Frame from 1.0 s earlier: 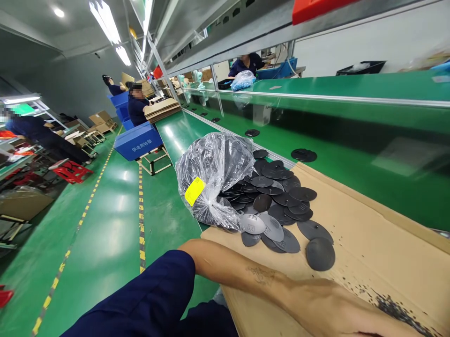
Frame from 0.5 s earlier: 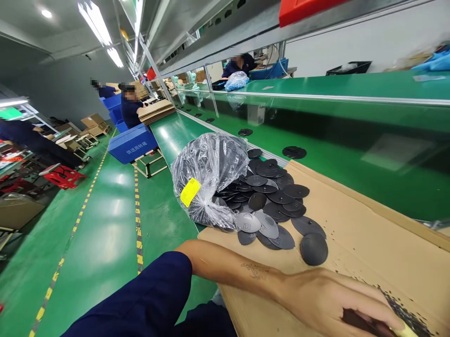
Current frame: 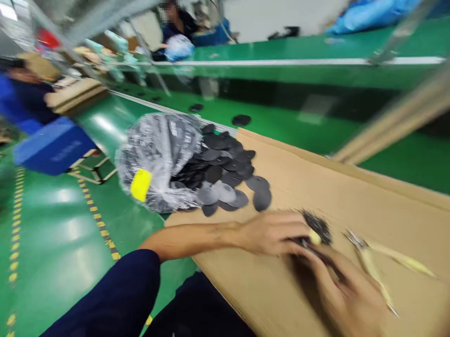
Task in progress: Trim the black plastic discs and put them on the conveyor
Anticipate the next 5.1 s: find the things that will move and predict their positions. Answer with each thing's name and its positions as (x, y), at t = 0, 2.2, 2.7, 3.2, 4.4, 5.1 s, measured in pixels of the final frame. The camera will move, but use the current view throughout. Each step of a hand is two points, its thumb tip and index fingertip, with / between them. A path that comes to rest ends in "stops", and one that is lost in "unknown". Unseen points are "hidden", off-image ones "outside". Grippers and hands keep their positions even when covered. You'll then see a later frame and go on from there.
yellow-handled cutters: (376, 257) hidden hidden (346, 254) (348, 271) (355, 277)
black plastic disc: (313, 249) hidden (291, 235) (297, 234) (300, 246) (313, 253)

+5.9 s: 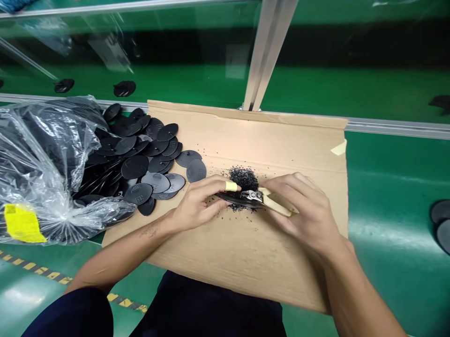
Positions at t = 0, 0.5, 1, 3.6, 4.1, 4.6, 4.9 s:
yellow-handled cutters: (269, 199) (266, 202) (265, 198) (290, 182) stops
black plastic disc: (238, 199) (240, 202) (244, 207) (164, 80) stops
black plastic disc: (196, 170) (196, 170) (196, 170) (197, 171) (227, 171) (234, 200) (237, 201)
curved black plastic piece: hidden hidden hidden hidden (271, 174) (248, 194) (251, 196)
left hand: (232, 199)/(240, 189) (234, 203)/(242, 192) (229, 200)/(244, 193) (195, 169)/(190, 160) (224, 174)/(227, 154) (229, 191)/(236, 176) (232, 192)/(239, 179)

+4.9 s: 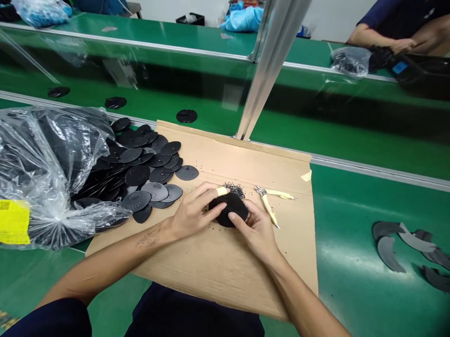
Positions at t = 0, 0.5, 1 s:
curved black plastic piece: (239, 206) (240, 212) (235, 219)
left hand: (224, 201)/(231, 191) (232, 213)/(234, 198) (234, 222)/(234, 211)
right hand: (228, 211)/(227, 201) (232, 210)/(232, 210) (234, 214)/(225, 212)

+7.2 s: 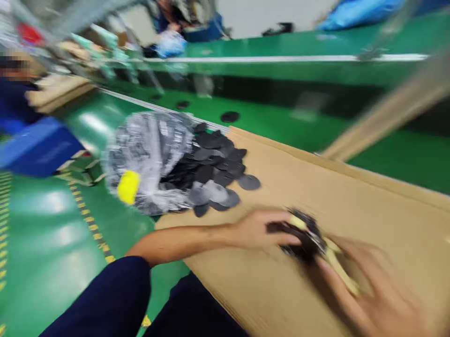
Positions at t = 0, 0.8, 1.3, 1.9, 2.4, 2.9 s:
yellow-handled cutters: hidden (353, 277) (356, 278) (360, 280) (351, 273) (338, 267)
black plastic disc: (292, 234) (289, 247) (290, 241) (291, 236) (296, 246) (290, 248)
left hand: (303, 247)/(307, 232) (303, 253)/(305, 244) unknown

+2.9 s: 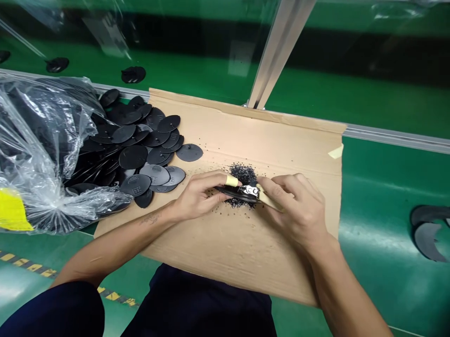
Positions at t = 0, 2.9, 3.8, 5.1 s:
yellow-handled cutters: (263, 196) (302, 194) stops
black plastic disc: (236, 194) (205, 82) stops
black plastic disc: (189, 153) (189, 153) (195, 152) (246, 196)
curved black plastic piece: hidden outside (263, 177) (259, 193)
right hand: (264, 185)/(257, 179) outside (258, 177)/(263, 166) (245, 203)/(240, 192)

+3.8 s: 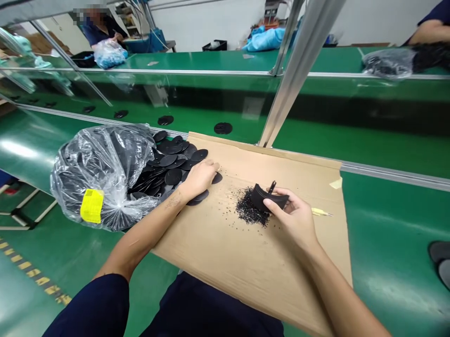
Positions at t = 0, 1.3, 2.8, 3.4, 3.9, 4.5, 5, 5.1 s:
black plastic disc: (214, 178) (253, 214) (255, 218) stops
curved black plastic piece: (268, 198) (266, 210) (267, 218) stops
left hand: (213, 171)/(216, 174) (255, 203)/(258, 195) (261, 217)/(265, 201) (262, 221)/(268, 205) (259, 219)/(265, 211) stops
right hand: (264, 197)/(268, 191) (255, 215)/(251, 210) (263, 215)/(257, 207) (263, 218)/(257, 213) (264, 221)/(258, 211) (267, 221)/(259, 212) (264, 219)/(259, 214) (262, 219)/(259, 213)

